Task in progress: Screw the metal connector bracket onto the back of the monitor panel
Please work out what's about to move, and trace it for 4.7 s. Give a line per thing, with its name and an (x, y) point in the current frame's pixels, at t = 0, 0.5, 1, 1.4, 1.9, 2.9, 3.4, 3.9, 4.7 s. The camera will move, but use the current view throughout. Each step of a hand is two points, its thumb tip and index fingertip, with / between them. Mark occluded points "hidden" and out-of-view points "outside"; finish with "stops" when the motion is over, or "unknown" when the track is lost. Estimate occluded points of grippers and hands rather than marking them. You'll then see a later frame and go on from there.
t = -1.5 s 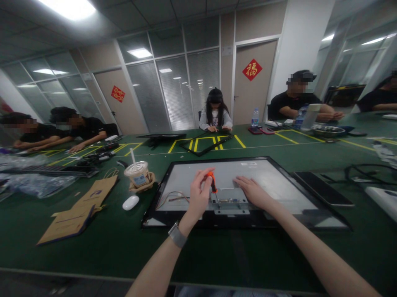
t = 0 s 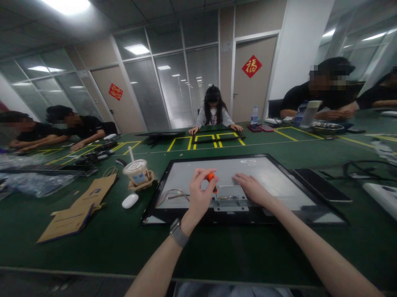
left hand: (214, 176)/(217, 171) (212, 175)/(212, 173) (211, 175)/(213, 171) (208, 174)/(212, 168) (213, 176)/(215, 168) (213, 176)/(214, 173) (206, 173)/(213, 168) stops

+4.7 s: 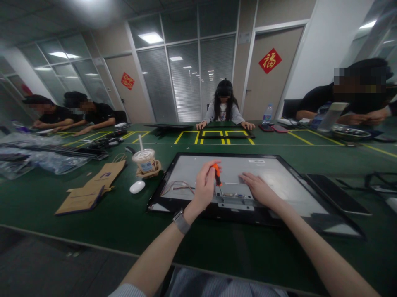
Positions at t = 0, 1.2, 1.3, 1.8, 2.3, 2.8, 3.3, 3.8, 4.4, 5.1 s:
left hand: (215, 168)/(222, 163) (223, 172)/(225, 166) (224, 173)/(224, 169) (221, 170)/(224, 168) (219, 170)/(223, 168) (219, 170)/(222, 166) (221, 171)/(222, 165) (223, 173)/(223, 167) (218, 174)/(223, 163) (222, 176)/(225, 166)

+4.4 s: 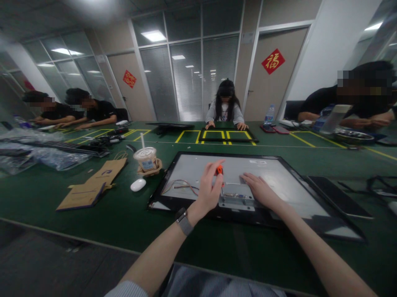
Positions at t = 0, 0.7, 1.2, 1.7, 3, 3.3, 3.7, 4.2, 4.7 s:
orange and black screwdriver: (221, 180) (222, 182) (220, 177) (233, 181) (255, 165) (261, 182) (254, 177) (255, 178) (256, 179)
left hand: (220, 173)/(225, 163) (223, 176)/(227, 165) (221, 170)/(220, 162) (232, 177)/(230, 169) (262, 157)/(262, 147) (274, 177)/(267, 168) (265, 172)/(258, 165) (266, 173)/(259, 165) (267, 175)/(260, 168)

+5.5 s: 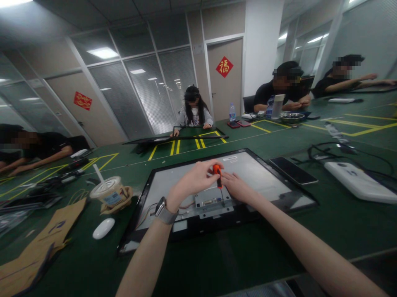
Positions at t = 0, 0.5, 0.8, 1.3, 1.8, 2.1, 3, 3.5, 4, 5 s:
left hand: (220, 175)/(226, 170) (221, 173)/(230, 169) (223, 171)/(233, 167) (227, 176)/(232, 173) (220, 172)/(229, 170) (226, 170)/(231, 172) (227, 172)/(234, 171) (227, 170)/(232, 171) (227, 170)/(232, 171) (224, 168)/(229, 169)

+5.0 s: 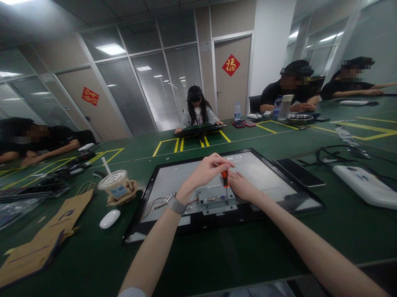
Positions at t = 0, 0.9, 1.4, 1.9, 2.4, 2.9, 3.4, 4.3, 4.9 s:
left hand: (230, 166)/(235, 168) (230, 165)/(240, 166) (231, 167)/(239, 169) (235, 172)/(242, 173) (232, 169)/(238, 169) (231, 169)/(239, 167) (240, 172)/(243, 173) (235, 172)/(240, 171) (233, 172)/(238, 170)

